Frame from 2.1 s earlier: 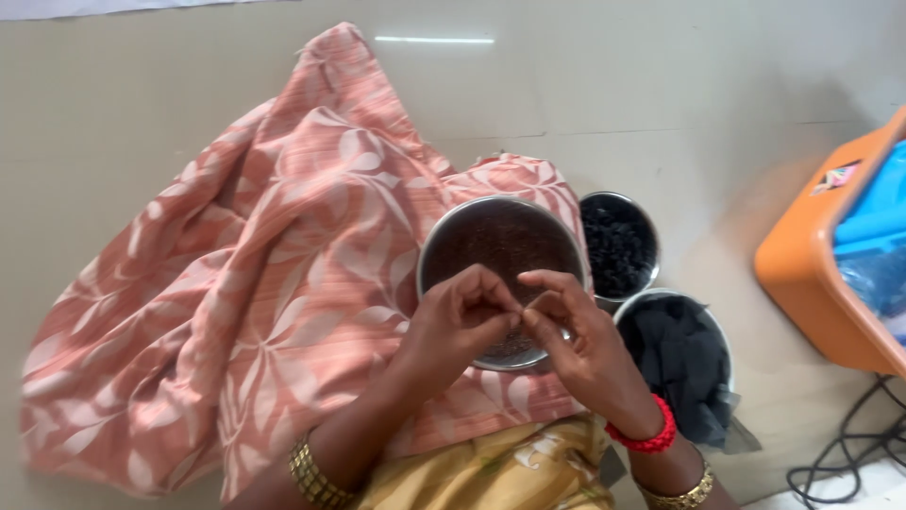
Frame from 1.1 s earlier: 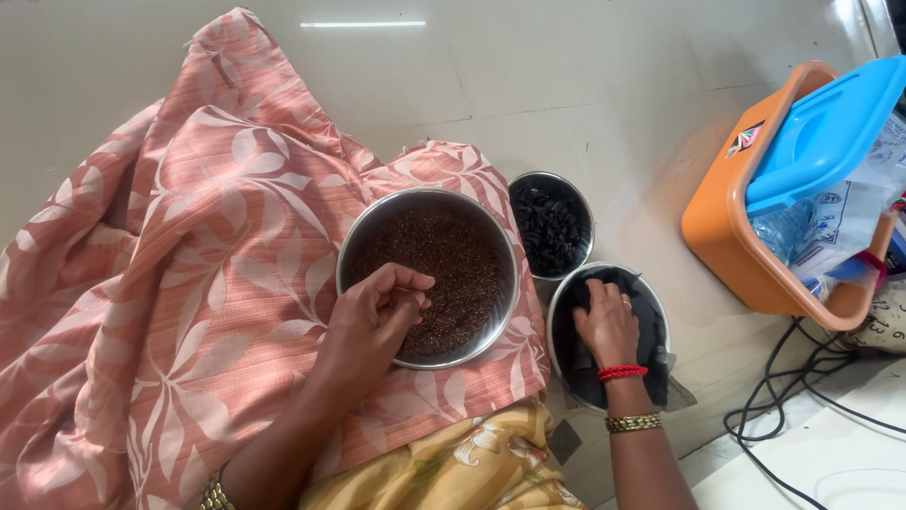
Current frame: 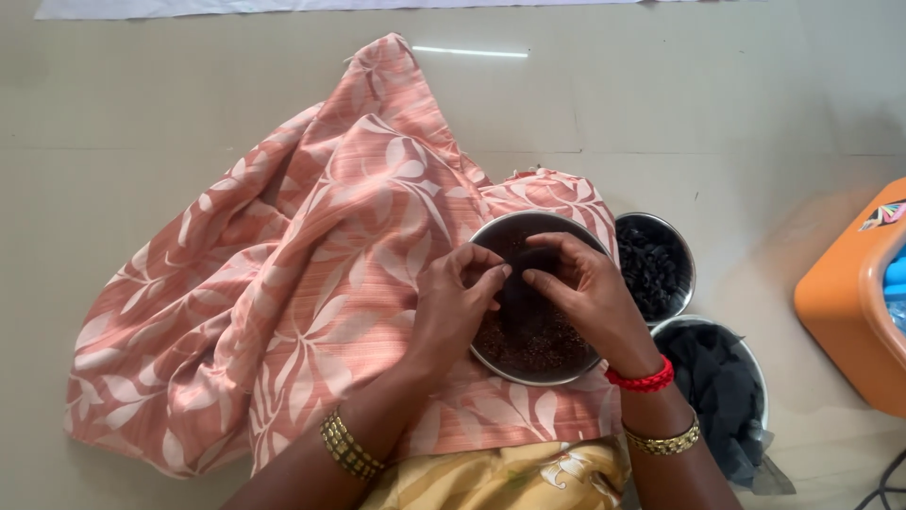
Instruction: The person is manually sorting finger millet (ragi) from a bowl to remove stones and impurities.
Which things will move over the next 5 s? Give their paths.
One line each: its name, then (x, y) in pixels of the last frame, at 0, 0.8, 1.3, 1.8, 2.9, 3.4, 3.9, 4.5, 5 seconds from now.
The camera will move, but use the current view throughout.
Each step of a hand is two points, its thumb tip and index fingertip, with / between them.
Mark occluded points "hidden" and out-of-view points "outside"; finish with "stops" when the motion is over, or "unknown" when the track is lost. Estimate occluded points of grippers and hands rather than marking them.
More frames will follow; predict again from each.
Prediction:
small stack of black mesh fabric squares: (525, 275) (532, 264) (523, 266) (509, 261) stops
black mesh fabric piece: hidden (534, 288) (534, 288) (520, 290) (538, 317) (537, 316) (540, 315) (544, 306) (553, 304)
left hand: (506, 265)/(503, 268) (518, 279)/(514, 278) (515, 273)/(522, 269) (506, 276)/(517, 273) (531, 307)/(549, 305) (529, 304)/(545, 304) (531, 305)/(547, 309) (564, 326)/(559, 307) (540, 309)/(548, 300)
right hand: (527, 278)/(523, 249) (555, 298)/(556, 290) (558, 295)/(552, 286) (558, 317)/(547, 301) (571, 318)/(555, 300) (590, 310)/(583, 297) (561, 329)/(555, 315) (573, 310)/(567, 299) (573, 316)/(563, 303)

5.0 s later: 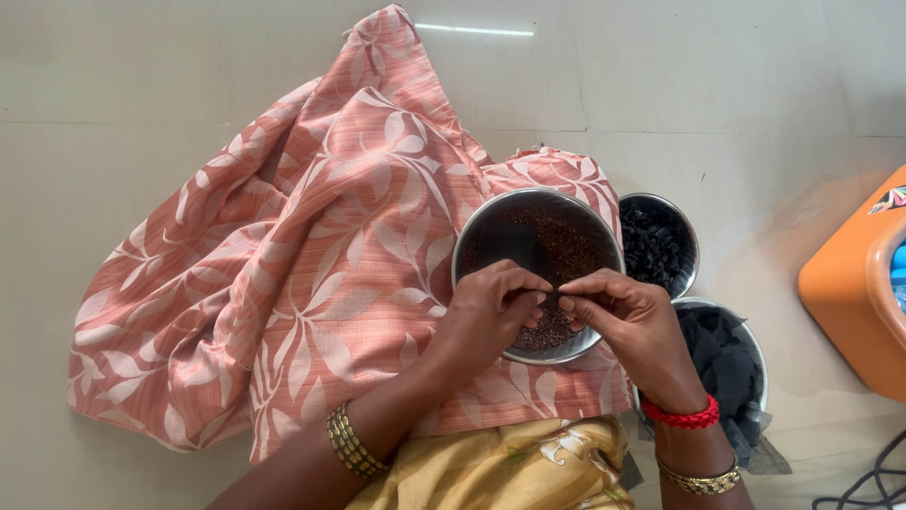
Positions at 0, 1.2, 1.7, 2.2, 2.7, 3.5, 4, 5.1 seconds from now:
left hand: (538, 298)/(547, 289) (553, 303)/(558, 293) (549, 299)/(548, 293) (550, 299)/(554, 295) (548, 307)/(550, 303) (541, 299)/(535, 291) (551, 314)/(548, 302) (555, 325)/(545, 312)
right hand: (572, 305)/(563, 292) (581, 304)/(571, 288) (568, 306)/(554, 296) (575, 309)/(568, 303) (572, 327)/(566, 316) (562, 320)/(564, 266) (577, 315)/(572, 307) (563, 314)/(551, 296)

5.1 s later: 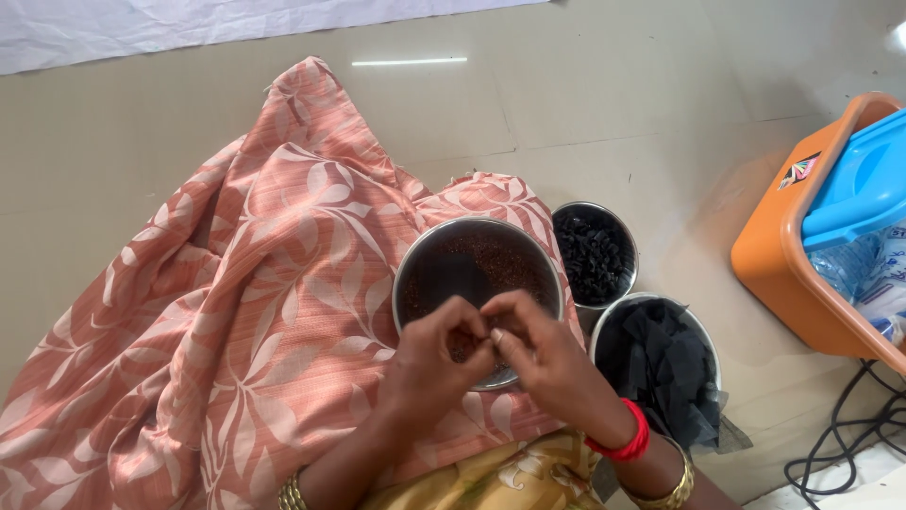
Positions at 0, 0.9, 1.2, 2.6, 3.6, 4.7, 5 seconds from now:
black mesh fabric piece: (490, 330) (497, 334) (485, 333) (505, 339) (509, 332) hidden hidden
black mesh fabric piece: hidden hidden hidden hidden hidden (466, 289) (500, 300)
left hand: (492, 347)/(480, 337) (495, 349)/(483, 338) (482, 334)/(467, 314) (487, 334)/(484, 307) (499, 342)/(491, 320) (445, 293)/(445, 275) (446, 290)/(448, 275)
right hand: (497, 336)/(485, 320) (504, 331)/(491, 310) (501, 357)/(493, 302) (518, 336)/(520, 295) (516, 336)/(521, 297) (486, 312)/(473, 300) (533, 299)/(523, 295)

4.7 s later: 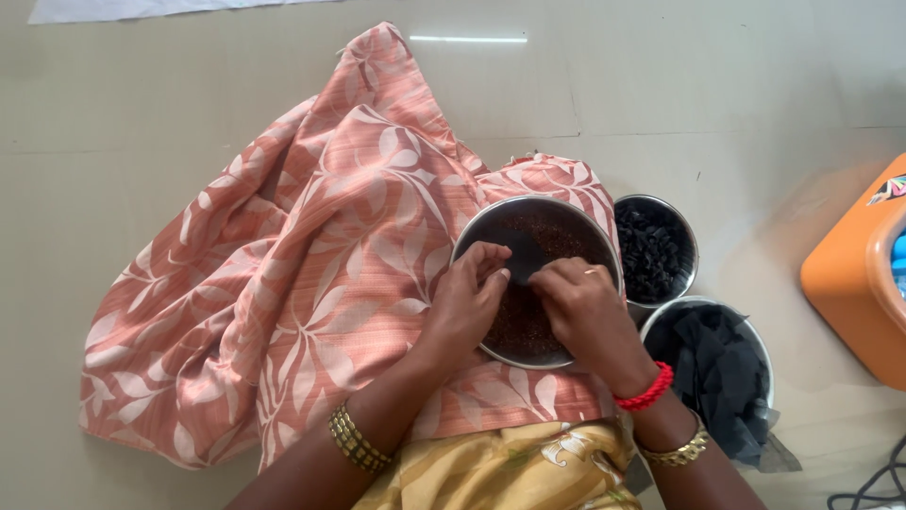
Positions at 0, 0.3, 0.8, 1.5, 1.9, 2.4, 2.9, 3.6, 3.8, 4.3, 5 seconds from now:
black mesh fabric piece: (527, 269) (561, 283) (524, 283) (524, 301) (529, 306) (532, 303) (530, 301) (531, 295) (538, 294) (544, 297) (546, 300)
left hand: (505, 271)/(505, 254) (507, 268)/(509, 254) (516, 276)/(519, 275) (509, 287)/(524, 279) (520, 293)/(537, 286) (513, 287)/(528, 280) (517, 286)/(532, 279) (522, 291)/(535, 294) (523, 276)/(541, 289) (527, 296)/(538, 291) (535, 306)/(533, 285)
right hand: (545, 294)/(533, 280) (596, 285)/(586, 280) (560, 302)/(559, 284) (564, 311)/(558, 304) (561, 306)/(546, 288) (566, 311)/(560, 290) (560, 318)/(538, 293) (554, 297)/(551, 290) (558, 293)/(555, 288) (561, 304)/(553, 288) (557, 304)/(544, 294)

